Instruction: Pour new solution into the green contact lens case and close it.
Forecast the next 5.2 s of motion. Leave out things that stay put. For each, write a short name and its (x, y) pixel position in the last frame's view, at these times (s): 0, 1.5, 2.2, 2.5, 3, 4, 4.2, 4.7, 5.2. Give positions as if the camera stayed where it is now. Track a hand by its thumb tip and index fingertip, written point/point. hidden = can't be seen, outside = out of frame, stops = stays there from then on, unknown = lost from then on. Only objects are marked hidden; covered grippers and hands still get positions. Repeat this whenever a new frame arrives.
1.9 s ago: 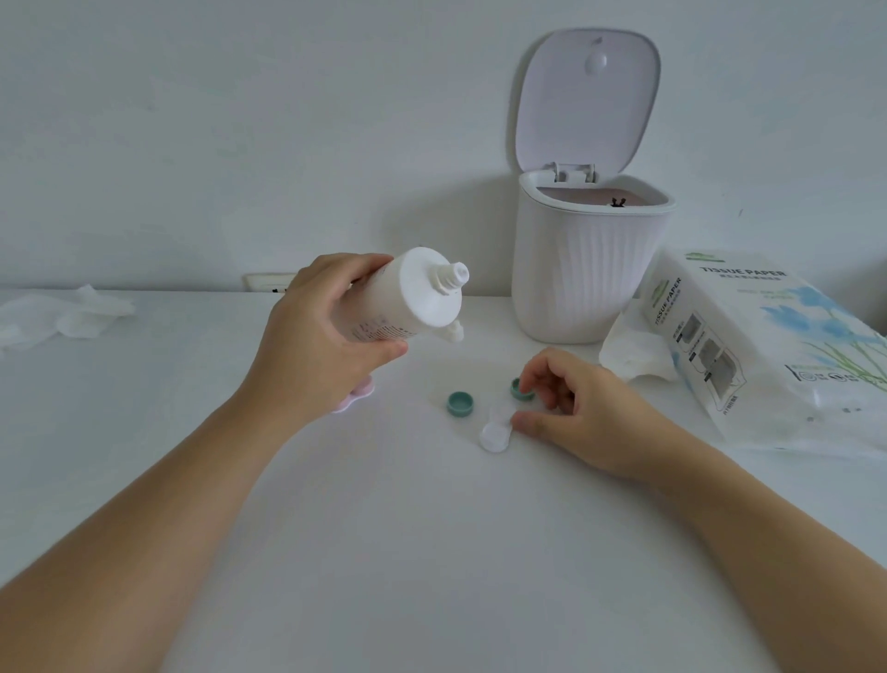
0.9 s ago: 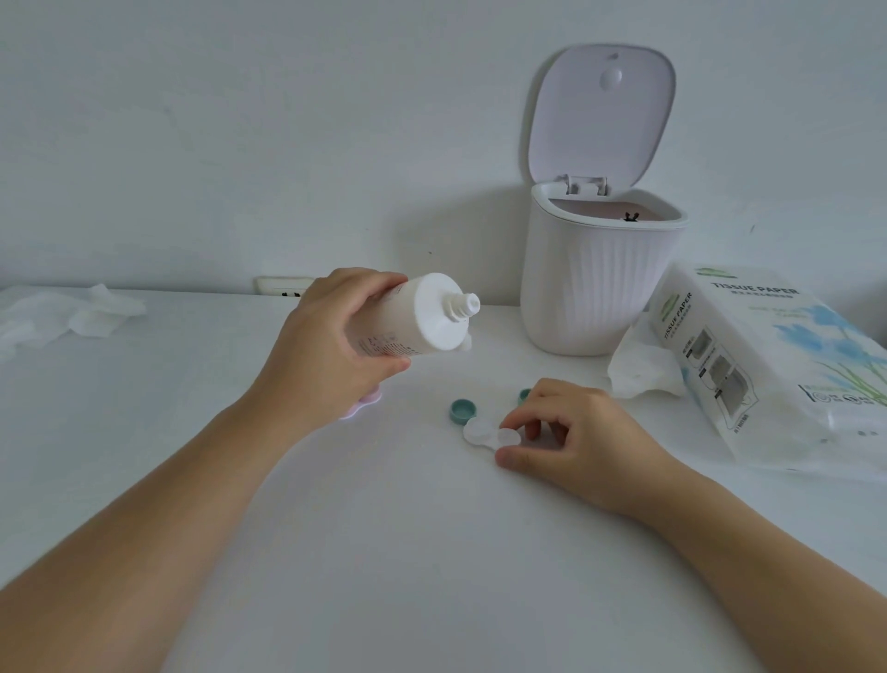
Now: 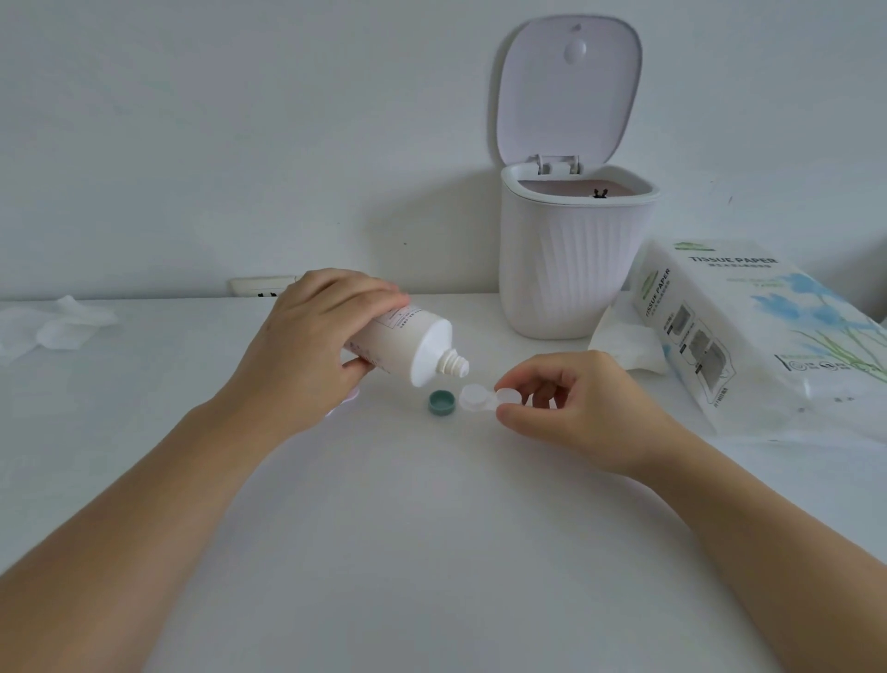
white solution bottle: (392, 336) (399, 335) (398, 330) (390, 324) (391, 327) (396, 325) (397, 322) (382, 291) (383, 305)
white contact lens case base: (489, 398) (488, 404) (490, 400) (496, 392) (502, 382) (498, 387) (501, 383) (506, 372) (503, 366)
left hand: (358, 363)/(396, 299) (358, 339)/(409, 304) (359, 338)/(405, 299) (359, 351)/(395, 293) (366, 360)/(393, 293) (363, 348)/(401, 290) (375, 354)/(398, 287) (403, 335)/(370, 259) (409, 321)/(376, 273)
right hand: (502, 409)/(503, 408) (500, 415)/(503, 411) (501, 409)/(505, 406) (506, 401)/(509, 399) (511, 389)/(510, 390) (506, 397)/(504, 388) (509, 392)/(506, 386) (515, 375)/(509, 373) (518, 371)/(503, 350)

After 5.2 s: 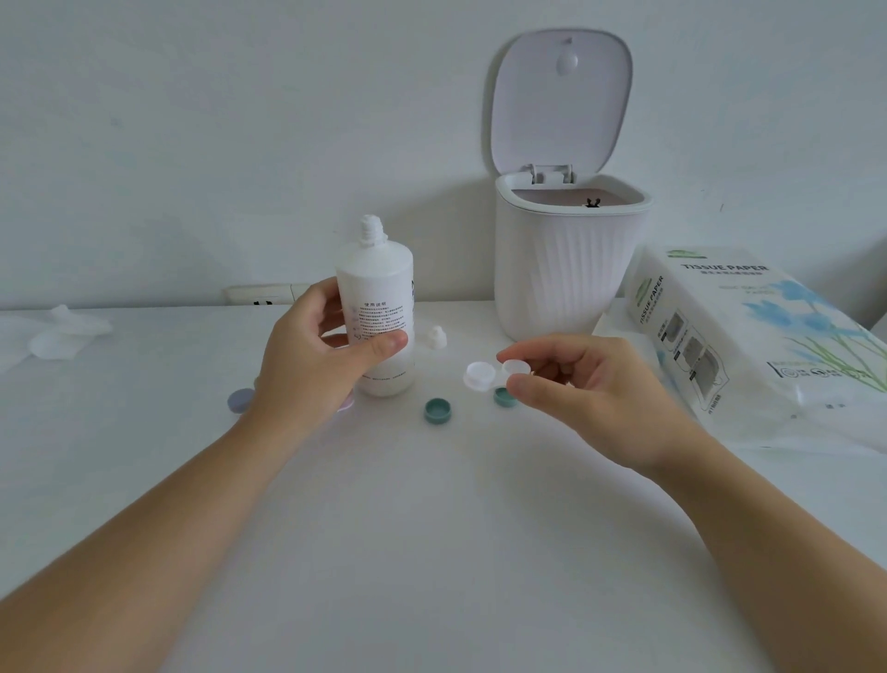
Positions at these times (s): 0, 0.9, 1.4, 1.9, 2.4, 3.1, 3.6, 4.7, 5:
white contact lens case base: (498, 375) (485, 385) (476, 392) (471, 395) (469, 397) (470, 395) (472, 400) stops
green lens case lid: (504, 397) (504, 397) (504, 397) (513, 392) (503, 389) (481, 384) (484, 395) stops
left hand: (404, 330)/(371, 282) (476, 408)/(472, 365) (475, 399)/(468, 381) (466, 402)/(464, 386) (464, 403)/(463, 388) (466, 409)/(463, 386) (475, 405)/(468, 386) stops
right hand: (513, 380)/(497, 359) (496, 396)/(490, 374) (513, 367)/(515, 365) (493, 397)/(507, 396) (532, 347)/(515, 343) (487, 399)/(483, 368) (475, 417)/(489, 385) (479, 426)/(488, 383) (476, 422)/(493, 389)

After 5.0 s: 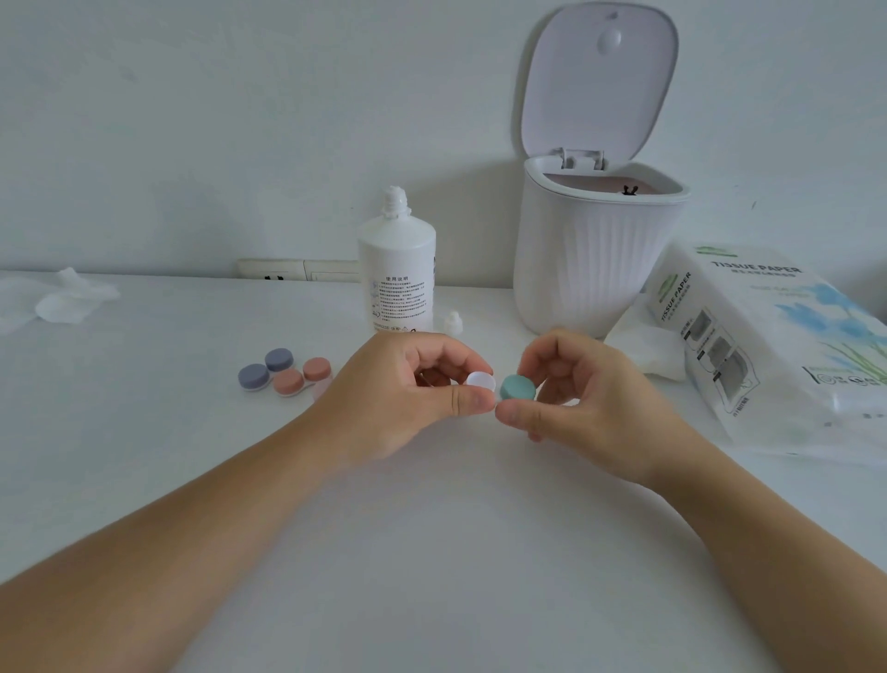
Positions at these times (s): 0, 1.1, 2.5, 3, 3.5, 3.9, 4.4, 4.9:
green lens case lid: hidden (453, 391) (481, 374) (485, 375) (483, 373) (483, 371) (480, 378) (480, 387)
left hand: (498, 392)/(492, 373) (486, 412)/(486, 363) (488, 386)/(478, 364) (477, 385)/(487, 366) (493, 383)/(480, 365) (496, 395)/(486, 355) (493, 399)/(476, 370) (479, 400)/(497, 371)
right hand: (498, 411)/(516, 378) (516, 392)/(505, 369) (506, 399)/(503, 380) (509, 392)/(506, 372) (506, 393)/(502, 373) (507, 390)/(504, 371) (504, 397)/(502, 376) (505, 400)/(501, 380)

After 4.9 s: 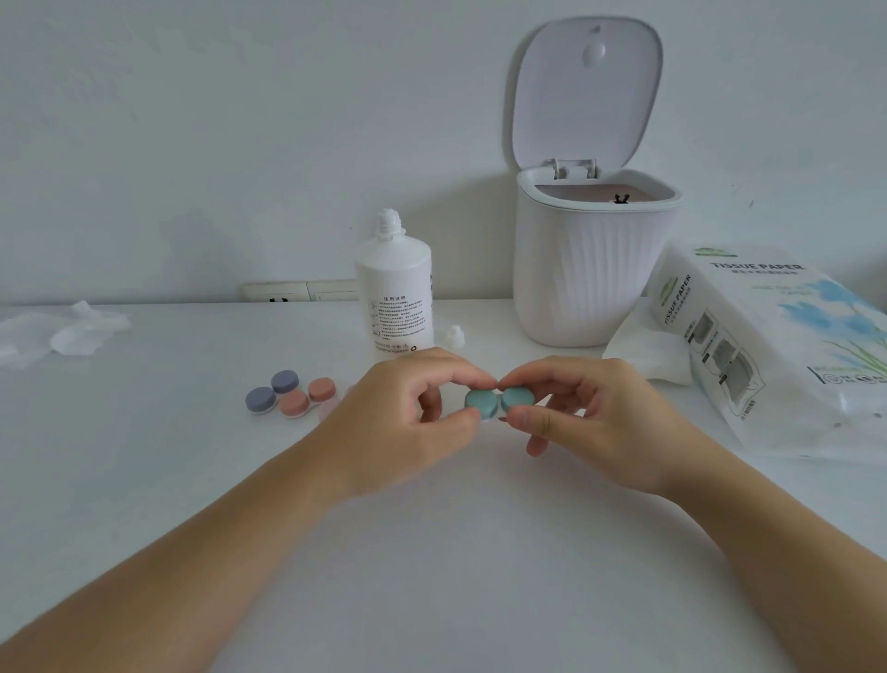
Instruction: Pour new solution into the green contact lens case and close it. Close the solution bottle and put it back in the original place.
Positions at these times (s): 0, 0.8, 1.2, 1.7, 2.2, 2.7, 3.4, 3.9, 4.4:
white solution bottle: (396, 294) (396, 294) (396, 294) (396, 294) (396, 294) (387, 306) (439, 353) (455, 365) (452, 359)
white contact lens case base: (499, 408) (494, 414) (487, 419) (432, 438) (375, 428) stops
green lens case lid: (517, 398) (512, 407) (506, 412) (447, 431) (384, 416) (378, 412) stops
green lens case lid: (481, 402) (476, 408) (470, 413) (415, 430) (363, 435) (356, 432) stops
small white bottle cap: (453, 336) (453, 336) (453, 336) (453, 336) (454, 337) (480, 328) (551, 304) (568, 328) (549, 330)
left hand: (480, 415)/(497, 385) (499, 426)/(482, 410) (493, 433)/(482, 413) (421, 433)/(411, 427) (387, 389)/(355, 374) (434, 337)/(382, 271) (450, 406)/(449, 306) (450, 424)/(456, 321) (447, 413)/(450, 314)
right hand: (507, 414)/(502, 393) (505, 423)/(496, 400) (497, 430)/(490, 409) (477, 433)/(472, 418) (455, 334)/(465, 316) (490, 366)/(498, 370) (550, 329)/(534, 298) (570, 280)/(558, 336) (547, 326)/(539, 320)

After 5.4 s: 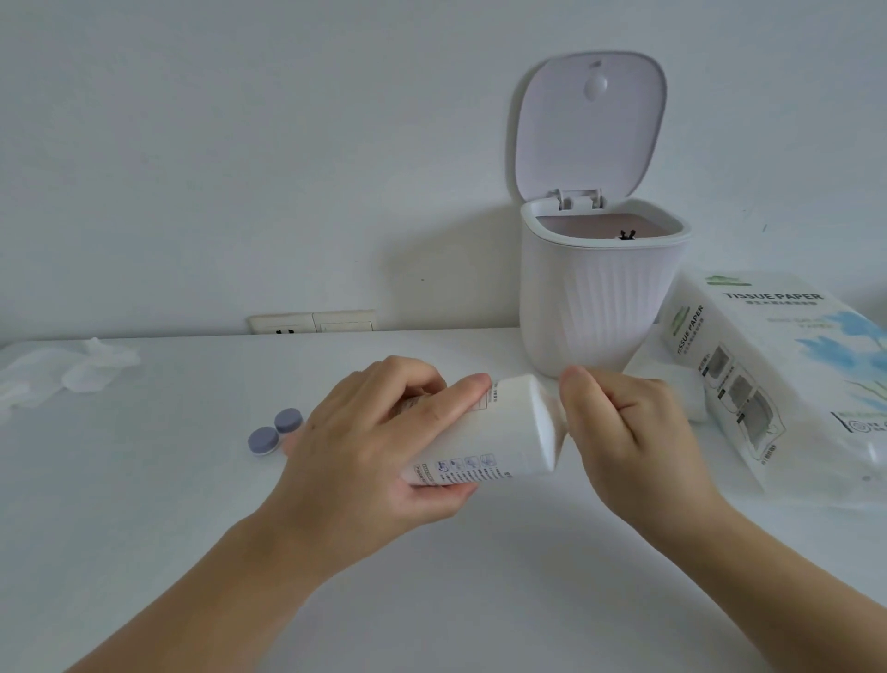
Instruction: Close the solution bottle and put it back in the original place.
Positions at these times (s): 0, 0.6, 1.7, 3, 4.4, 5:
white solution bottle: (474, 434) (472, 389) (513, 389) hidden hidden hidden
small white bottle cap: (567, 416) (539, 315) (467, 280) hidden hidden hidden
left hand: (469, 459)/(472, 372) (485, 447)/(454, 339) (417, 394)/(424, 367) outside unknown
right hand: (569, 382)/(612, 427) (536, 410)/(507, 392) (509, 415)/(504, 397) unknown

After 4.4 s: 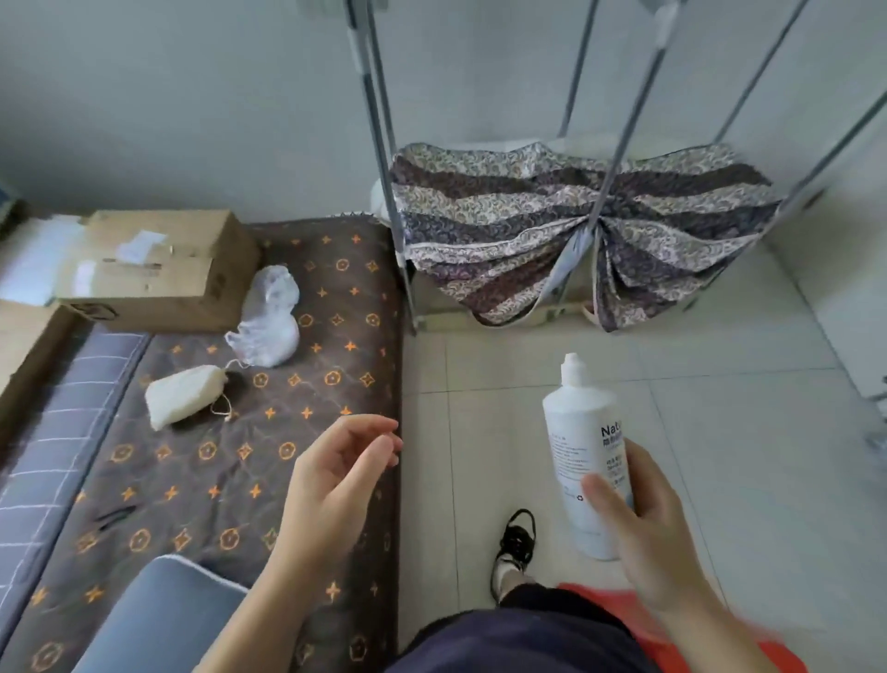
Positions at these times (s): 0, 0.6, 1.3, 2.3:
white solution bottle: (589, 465) (577, 234) (541, 132) (531, 162)
small white bottle cap: (572, 370) (567, 184) (545, 111) (534, 156)
left hand: (383, 444)/(398, 431) (448, 209)/(455, 201) (458, 137)/(461, 134) (471, 156)/(470, 159)
right hand: (585, 480)/(583, 443) (573, 238)/(577, 229) (528, 142)/(542, 128) (522, 165)/(540, 152)

